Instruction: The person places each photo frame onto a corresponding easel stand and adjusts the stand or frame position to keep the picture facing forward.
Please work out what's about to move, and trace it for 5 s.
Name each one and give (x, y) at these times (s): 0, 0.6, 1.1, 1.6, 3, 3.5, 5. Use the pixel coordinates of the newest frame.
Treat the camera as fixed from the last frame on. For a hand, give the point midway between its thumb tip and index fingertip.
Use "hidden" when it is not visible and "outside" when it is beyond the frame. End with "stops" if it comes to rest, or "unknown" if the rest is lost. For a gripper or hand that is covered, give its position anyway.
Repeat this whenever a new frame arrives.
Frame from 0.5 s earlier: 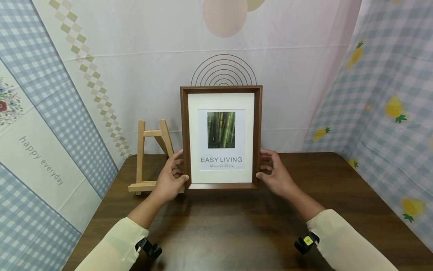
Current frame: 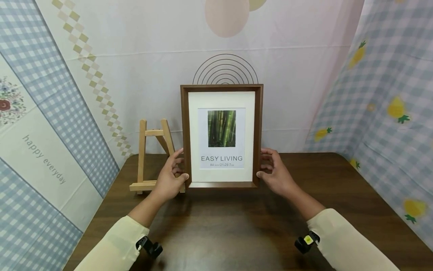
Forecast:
brown wooden photo frame: (222, 139) (222, 139) (221, 139) (221, 139) (215, 137) (214, 138) (208, 137)
left hand: (187, 162) (187, 162) (187, 162) (187, 163) (180, 160) (180, 161) (173, 160)
right hand: (261, 162) (261, 161) (260, 161) (260, 160) (254, 159) (254, 159) (248, 158)

